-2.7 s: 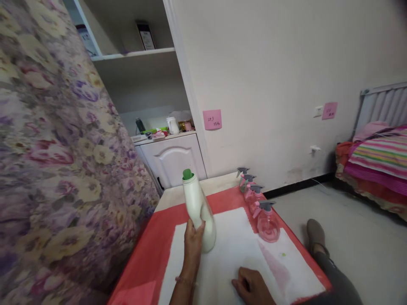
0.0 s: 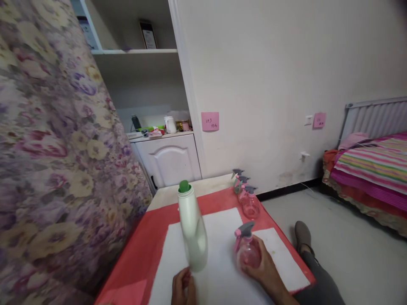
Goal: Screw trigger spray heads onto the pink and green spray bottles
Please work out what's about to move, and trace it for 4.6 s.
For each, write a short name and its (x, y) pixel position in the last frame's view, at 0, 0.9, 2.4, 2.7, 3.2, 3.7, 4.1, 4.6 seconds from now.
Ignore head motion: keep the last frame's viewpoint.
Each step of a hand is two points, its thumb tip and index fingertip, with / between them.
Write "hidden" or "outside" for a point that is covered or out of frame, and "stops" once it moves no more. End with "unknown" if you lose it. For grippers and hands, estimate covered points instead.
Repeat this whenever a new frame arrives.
round pink spray bottle: (248, 254) (236, 281) (236, 284) (236, 284) (238, 284) (235, 284) stops
grey and pink trigger spray head: (245, 230) (230, 258) (232, 253) (231, 253) (235, 256) (234, 250) (219, 246) (220, 249)
left hand: (193, 275)/(190, 270) (226, 265)/(235, 252) (237, 268)/(232, 252) (237, 266)/(232, 259) (237, 265)/(232, 259) (234, 263)/(231, 253) (223, 259)/(217, 247) (226, 259)/(218, 247)
right hand: (246, 264)/(250, 238) outside/(228, 259) (233, 304)/(228, 259) (233, 304)/(229, 260) (235, 304)/(228, 260) (230, 304)/(229, 259) (229, 300)/(229, 259) (230, 298)/(230, 260)

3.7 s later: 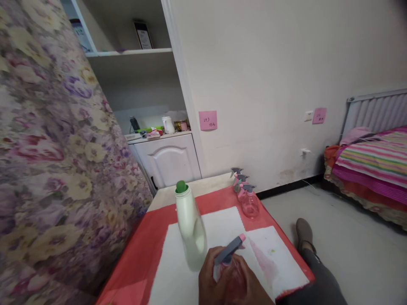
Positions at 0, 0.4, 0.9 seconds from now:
grey and pink trigger spray head: (229, 251) (214, 246) (215, 249)
left hand: (231, 262)/(228, 253) (219, 259)/(213, 247) (222, 259)/(214, 247)

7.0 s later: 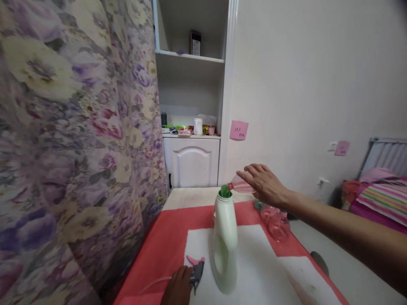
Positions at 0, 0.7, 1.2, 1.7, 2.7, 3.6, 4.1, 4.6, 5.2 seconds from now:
round pink spray bottle: (244, 184) (243, 183) (243, 182) (243, 182) (242, 181) (235, 178) (238, 183) (257, 230) (282, 292)
grey and pink trigger spray head: (196, 271) (197, 271) (197, 271) (197, 271) (197, 271) (197, 271) (198, 270) (198, 267) (197, 245)
left hand: (187, 284)/(192, 272) (186, 285)/(194, 272) (187, 285)/(194, 271) (187, 284)/(194, 273) (189, 284)/(194, 272) (188, 286)/(195, 271) (183, 285)/(194, 269) (191, 275)/(198, 267) (196, 263)/(189, 249)
right hand: (254, 188)/(239, 174) (254, 186)/(238, 173) (256, 184)/(238, 174) (255, 180)/(237, 174) (254, 179)/(235, 173) (240, 182)/(229, 179) (246, 187)/(230, 182) unknown

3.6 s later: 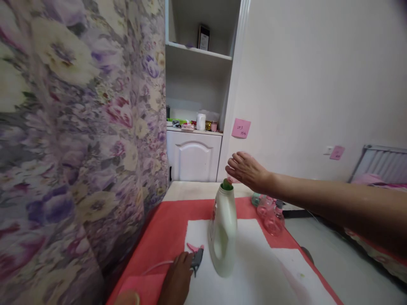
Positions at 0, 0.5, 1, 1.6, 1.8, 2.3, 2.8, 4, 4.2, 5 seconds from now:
round pink spray bottle: (238, 172) (241, 177) (255, 220) (274, 276) (275, 277) (272, 276) (273, 276) (278, 278) (277, 279) (281, 275)
grey and pink trigger spray head: (196, 257) (196, 256) (198, 252) (201, 230) (215, 228) (266, 202) (282, 215) (279, 242) (280, 242) (279, 246)
left hand: (187, 270)/(194, 257) (182, 268)/(193, 255) (191, 259)/(198, 253) (200, 245)/(193, 233) (221, 244)/(205, 227) (282, 215)/(271, 210) (297, 225)/(281, 219) (292, 255)/(280, 246) (293, 257)/(282, 250) (289, 259)/(280, 245)

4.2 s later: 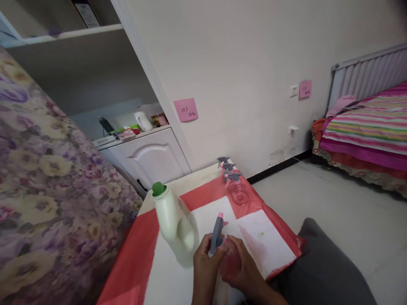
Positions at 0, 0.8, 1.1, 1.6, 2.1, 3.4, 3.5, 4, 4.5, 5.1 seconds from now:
round pink spray bottle: (230, 260) (230, 257) (228, 262) (228, 266) stops
left hand: (227, 244)/(222, 238) (224, 247)/(222, 233) (225, 250)/(222, 233) (224, 258)/(218, 234) (217, 237)/(217, 234) (217, 235)/(218, 246) stops
right hand: (227, 274)/(229, 238) (231, 264)/(231, 237) (224, 252)/(220, 241) (222, 250)/(218, 244) (219, 249)/(212, 246) (217, 246)/(218, 241) (217, 248)/(215, 241) (218, 247)/(219, 243) stops

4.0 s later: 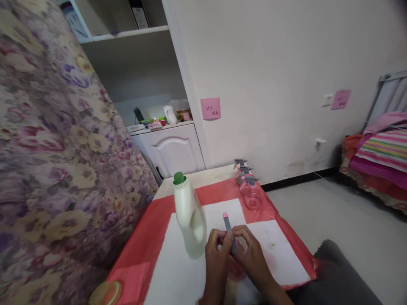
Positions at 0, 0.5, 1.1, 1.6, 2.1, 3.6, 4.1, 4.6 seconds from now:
round pink spray bottle: (235, 265) (236, 266) (236, 265) (236, 264) (235, 264) (182, 294) (171, 286) (161, 279)
grey and pink trigger spray head: (230, 234) (230, 234) (230, 232) (230, 232) (229, 231) (176, 263) (164, 256) (155, 251)
left hand: (231, 232)/(230, 242) (231, 233)/(230, 242) (232, 233)/(230, 242) (232, 231)/(230, 242) (232, 231)/(229, 241) (190, 298)/(174, 274) unknown
right hand: (230, 243)/(231, 240) (229, 243)/(230, 237) (230, 243)/(232, 239) (230, 242)/(231, 236) (230, 242)/(230, 238) (226, 289)/(222, 273) (226, 285)/(224, 272) (227, 283)/(225, 272)

